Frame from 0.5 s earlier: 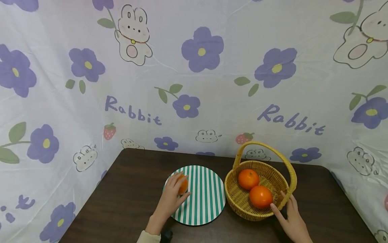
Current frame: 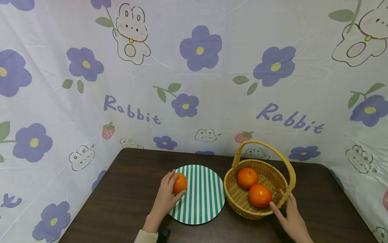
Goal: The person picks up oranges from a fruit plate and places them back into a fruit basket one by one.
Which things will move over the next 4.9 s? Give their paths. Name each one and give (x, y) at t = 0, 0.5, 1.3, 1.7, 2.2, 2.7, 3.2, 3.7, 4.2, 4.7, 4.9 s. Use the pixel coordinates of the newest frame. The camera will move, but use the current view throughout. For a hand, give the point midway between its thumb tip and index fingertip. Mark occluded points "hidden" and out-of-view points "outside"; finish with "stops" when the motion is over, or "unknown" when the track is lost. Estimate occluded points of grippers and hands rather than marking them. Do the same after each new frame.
orange: (178, 184) (178, 184) (180, 183) (183, 184) (191, 184) (198, 183) (204, 182) (211, 180) (218, 179) (224, 180) (227, 180)
left hand: (187, 176) (185, 177) (186, 176) (189, 177) (196, 177) (203, 176) (209, 175) (215, 174) (222, 174) (227, 174) (230, 175)

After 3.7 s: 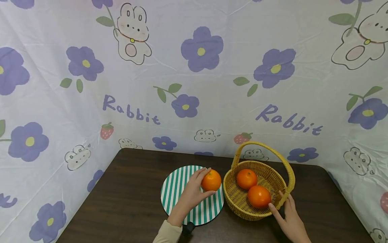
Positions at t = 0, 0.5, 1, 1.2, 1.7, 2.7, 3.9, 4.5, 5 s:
orange: (211, 181) (218, 180) (224, 181) (227, 181) (232, 183) (236, 186) (240, 190) stops
left hand: (215, 175) (221, 174) (226, 175) (229, 175) (234, 177) (238, 179) (242, 182) stops

